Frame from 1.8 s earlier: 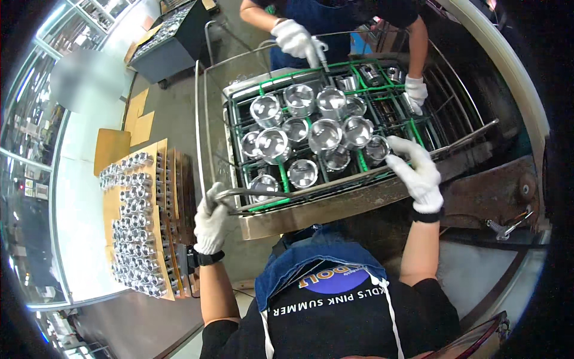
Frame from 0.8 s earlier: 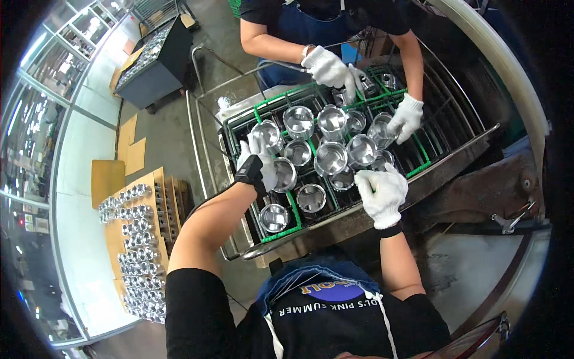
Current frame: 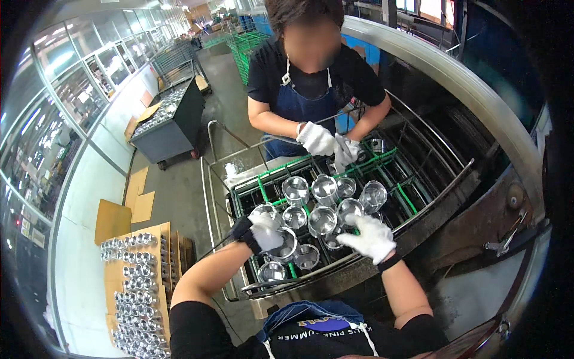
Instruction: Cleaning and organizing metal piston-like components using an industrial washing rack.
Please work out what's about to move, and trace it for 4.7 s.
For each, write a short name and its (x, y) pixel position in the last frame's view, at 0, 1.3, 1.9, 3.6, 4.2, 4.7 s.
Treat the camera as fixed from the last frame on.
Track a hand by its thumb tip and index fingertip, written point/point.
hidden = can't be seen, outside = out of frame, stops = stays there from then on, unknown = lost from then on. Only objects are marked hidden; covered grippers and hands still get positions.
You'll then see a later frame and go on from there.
pair of silver pistons: (274, 232) (185, 358) outside outside outside outside
pair of silver pistons: (336, 216) (374, 177) (163, 277) (136, 330) (135, 356) (133, 357)
left hand: (272, 228)/(268, 221) outside/(183, 358) outside outside outside outside
right hand: (341, 237)/(350, 217) (387, 173)/(381, 162) (134, 290)/(144, 243) (130, 329)/(130, 325) (129, 354)/(130, 352) (126, 356)/(129, 352)

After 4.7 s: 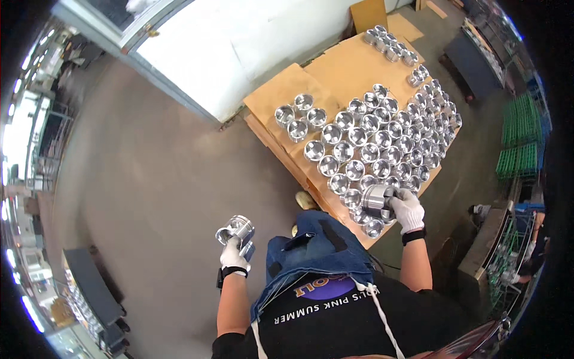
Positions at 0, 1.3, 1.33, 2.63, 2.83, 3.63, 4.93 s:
pair of silver pistons: (236, 233) (285, 105) (286, 102) hidden hidden hidden hidden
pair of silver pistons: (381, 201) (329, 114) (328, 113) hidden hidden hidden hidden
left hand: (235, 237)/(238, 234) (294, 106)/(289, 112) (295, 105)/(291, 111) (292, 166)/(292, 176) (382, 284)/(371, 289) unknown
right hand: (390, 199)/(392, 193) (326, 109)/(335, 111) (326, 109)/(336, 111) (310, 248)/(315, 246) (312, 289)/(313, 287) (341, 322)/(342, 319) (443, 320)/(437, 321)

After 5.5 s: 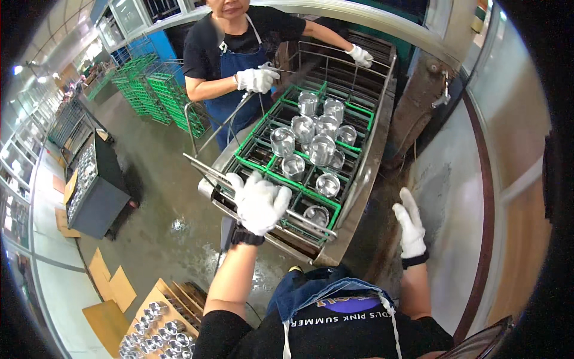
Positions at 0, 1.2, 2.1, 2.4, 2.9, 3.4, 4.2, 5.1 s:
pair of silver pistons: (292, 136) (292, 136) (292, 136) (292, 136) (294, 139) (283, 144) (239, 162) outside
pair of silver pistons: (324, 138) (320, 142) (322, 141) (319, 143) (330, 140) (324, 142) (318, 143) (326, 112)
left hand: (287, 194)/(278, 192) (280, 192)/(269, 204) (301, 152)/(287, 144) (301, 161)/(294, 158) (282, 142)/(269, 146) (286, 151)/(279, 153) (226, 157)/(210, 148) outside
right hand: (396, 209)/(404, 193) (318, 151)/(317, 143) (316, 146)/(316, 146) (313, 148)/(314, 149) (314, 151)/(314, 150) (319, 151)/(318, 148) (314, 152)/(314, 147) (333, 90)/(325, 84)

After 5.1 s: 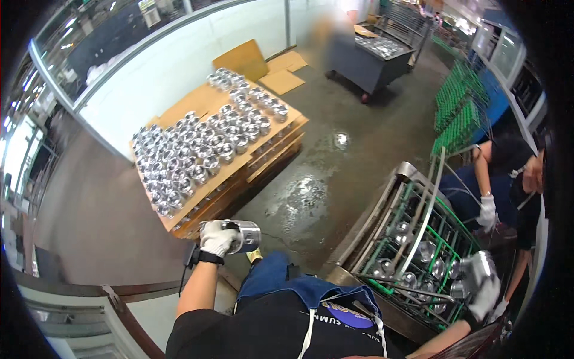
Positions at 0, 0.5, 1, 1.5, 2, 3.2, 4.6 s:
pair of silver pistons: (233, 236) (200, 210) (189, 187) (192, 128) (199, 111) (206, 120) hidden
pair of silver pistons: (475, 274) (438, 219) (338, 125) (298, 119) (319, 151) (220, 108) hidden
left hand: (237, 232)/(228, 230) (202, 209)/(201, 206) (191, 186)/(191, 187) (197, 131)/(194, 131) (202, 113)/(201, 112) (234, 203)/(227, 209) (232, 182)/(226, 170)

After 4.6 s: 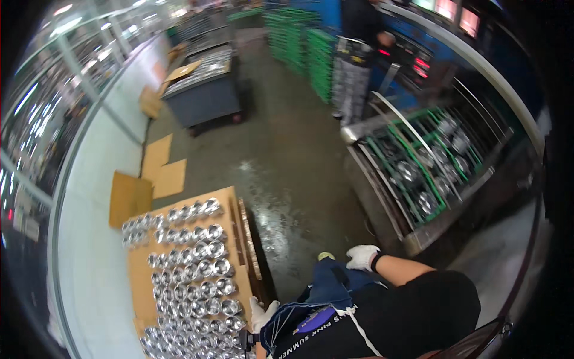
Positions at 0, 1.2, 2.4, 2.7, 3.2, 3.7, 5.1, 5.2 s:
left hand: (273, 304)/(252, 302) (429, 165)/(423, 160) (410, 166)/(399, 166) (411, 169)/(406, 170) (421, 178)/(406, 176) (401, 186)/(392, 184) (400, 184)/(397, 183) (408, 184)/(404, 183)
right hand: (349, 267)/(349, 260) (460, 172)/(460, 170) (454, 188)/(452, 195) (455, 182)/(454, 179) (434, 207)/(427, 208) (433, 184)/(430, 183) (446, 147)/(447, 149) (449, 151)/(451, 152)

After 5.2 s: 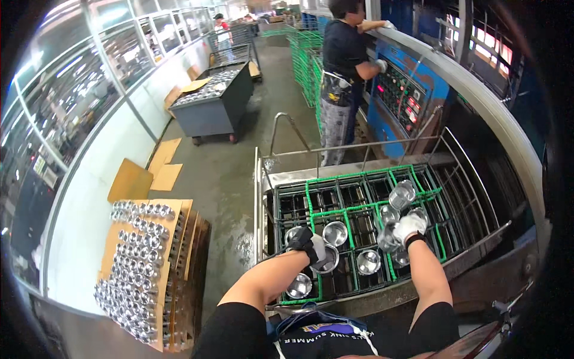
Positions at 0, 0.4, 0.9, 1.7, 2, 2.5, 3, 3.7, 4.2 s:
pair of silver pistons: (311, 249) (320, 227) (180, 278) (156, 333) (145, 329) (135, 333) (131, 324) (139, 294) (149, 298)
pair of silver pistons: (402, 229) (396, 223) (394, 216) (222, 234) (139, 230) (136, 221) (130, 223) (110, 222) (117, 233)
left hand: (319, 254)/(313, 251) (324, 227)/(321, 225) (173, 276)/(171, 264) (154, 332)/(155, 330) (144, 328)/(147, 328) (133, 329)/(136, 331) (131, 321)/(133, 323) (138, 291)/(139, 295) (147, 298)/(147, 305)
right hand: (399, 225)/(404, 226) (394, 219)/(399, 218) (395, 213)/(400, 208) (211, 274)/(220, 246) (134, 230)/(139, 214) (137, 219)/(136, 214) (128, 221)/(129, 216) (109, 220)/(112, 218) (115, 232)/(119, 231)

